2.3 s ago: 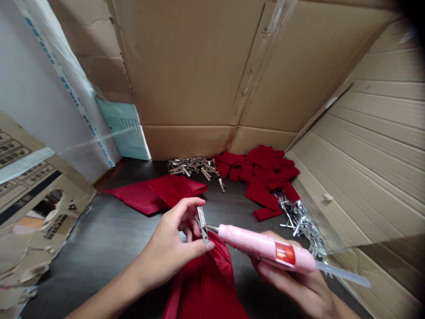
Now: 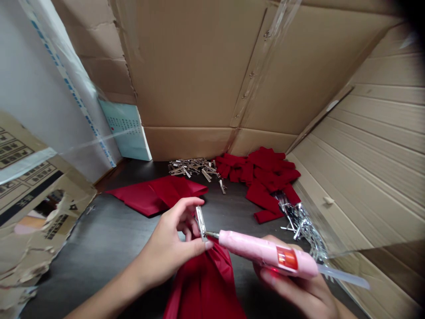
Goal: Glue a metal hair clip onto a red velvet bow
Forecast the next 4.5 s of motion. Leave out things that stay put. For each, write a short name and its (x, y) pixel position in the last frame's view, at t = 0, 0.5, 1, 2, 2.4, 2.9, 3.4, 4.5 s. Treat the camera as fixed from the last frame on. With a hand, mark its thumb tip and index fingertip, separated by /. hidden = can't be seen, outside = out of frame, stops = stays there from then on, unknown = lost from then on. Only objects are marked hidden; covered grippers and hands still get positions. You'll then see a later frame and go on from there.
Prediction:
pink hot glue gun: (269, 252) (269, 252) (263, 215) (254, 227) (267, 232) stops
metal hair clip: (201, 224) (201, 223) (201, 221) (201, 221) (205, 226) (204, 232) (211, 238) (210, 219)
red velvet bow: (203, 262) (203, 262) (203, 262) (203, 262) (203, 262) (203, 262) (203, 262) (200, 233)
left hand: (212, 241)/(205, 206) (214, 240)/(205, 203) (209, 239)/(204, 199) (213, 238)/(204, 201) (216, 247)/(210, 207) (217, 255)/(212, 207) (223, 268)/(219, 214) (201, 220)/(200, 219)
right hand: (262, 269)/(259, 275) (263, 270)/(258, 275) (271, 224)/(265, 217) (270, 228)/(255, 220) (243, 222)/(236, 220) (208, 236)/(205, 234) (212, 246)/(206, 240) (210, 223)/(214, 225)

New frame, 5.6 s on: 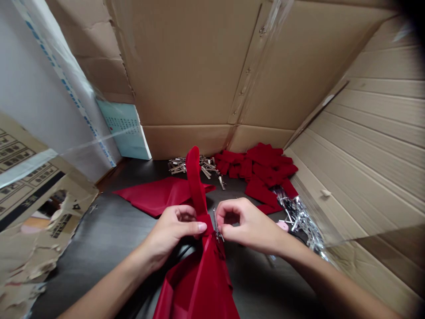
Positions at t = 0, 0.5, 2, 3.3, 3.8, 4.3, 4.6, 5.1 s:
metal hair clip: (216, 223) (216, 228) (217, 229) (213, 230) (211, 230) (211, 229) (212, 228) (212, 233)
left hand: (209, 227)/(200, 223) (213, 232)/(202, 226) (215, 233)/(214, 224) (210, 234)/(217, 218) (209, 234)/(217, 218) (211, 228)/(217, 214) (210, 230)/(214, 210) (211, 234)/(216, 216)
right hand: (222, 230)/(221, 231) (220, 234)/(222, 236) (222, 233)/(223, 236) (218, 255)/(204, 215) (216, 255)/(203, 215) (216, 252)/(202, 214) (216, 253)/(202, 213) (217, 260)/(204, 221)

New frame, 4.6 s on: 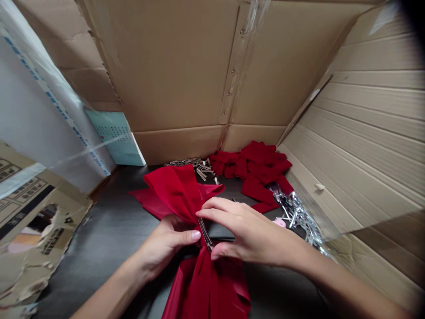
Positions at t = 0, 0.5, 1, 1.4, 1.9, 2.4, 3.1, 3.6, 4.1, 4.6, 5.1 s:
metal hair clip: (205, 234) (206, 239) (204, 236) (199, 233) (201, 230) (197, 230) (197, 232) (197, 234) (198, 234) (196, 232) (196, 231)
left hand: (203, 236)/(208, 214) (204, 240)/(210, 220) (203, 235)/(207, 220) (196, 230)/(201, 219) (199, 224)/(196, 235) (198, 224)/(190, 241) (199, 225)/(186, 244) (199, 229)/(184, 242) (199, 228)/(187, 241) (198, 225)/(191, 238) (199, 220)/(192, 234)
right hand: (210, 259)/(195, 219) (212, 267)/(197, 227) (211, 268)/(196, 221) (199, 237)/(195, 233) (198, 235)/(204, 235) (197, 239)/(198, 239) (197, 239)/(200, 244) (198, 240)/(200, 248) (198, 241)/(202, 249) (195, 235)/(201, 244) (198, 235)/(199, 240)

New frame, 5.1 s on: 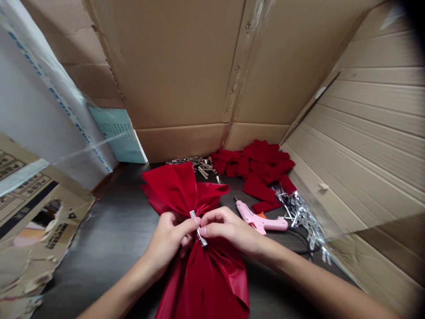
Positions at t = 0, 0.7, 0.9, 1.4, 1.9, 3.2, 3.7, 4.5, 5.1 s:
metal hair clip: (198, 228) (200, 231) (202, 228) (209, 213) stops
red velvet bow: (197, 233) (198, 235) (199, 234) (207, 220) stops
left hand: (201, 217)/(194, 231) (201, 221)/(194, 236) (203, 217)/(194, 236) (210, 205)/(202, 213) (208, 209)/(205, 213) stops
right hand: (199, 232)/(201, 237) (201, 234)/(204, 238) (202, 231)/(206, 235) (210, 215)/(212, 215) (207, 218)/(212, 223) stops

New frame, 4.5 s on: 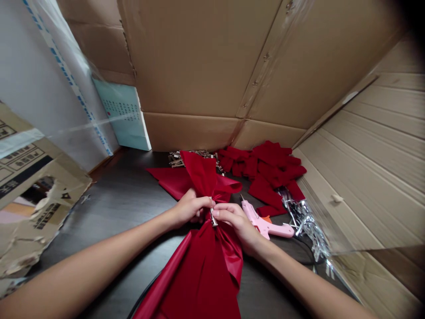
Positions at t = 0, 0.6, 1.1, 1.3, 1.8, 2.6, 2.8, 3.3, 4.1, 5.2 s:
red velvet bow: (209, 219) (210, 218) (212, 214) (209, 212) (211, 211) (211, 213) (211, 213) (210, 215) (211, 215) (199, 211)
left hand: (214, 204)/(207, 209) (214, 204)/(207, 210) (209, 203)/(209, 202) (209, 204)/(209, 201) (212, 204)/(209, 200) (215, 209)/(208, 205) (215, 210)/(207, 205) (214, 212)/(204, 205) (217, 211)/(208, 201) (207, 187)/(203, 207)
right hand: (211, 213)/(212, 220) (211, 215)/(214, 221) (215, 211)/(214, 214) (213, 210)/(211, 216) (216, 223)/(212, 192) (218, 223)/(213, 196) (217, 224)/(212, 196) (215, 227)/(212, 197) (215, 225)/(213, 196) (218, 220)/(210, 200)

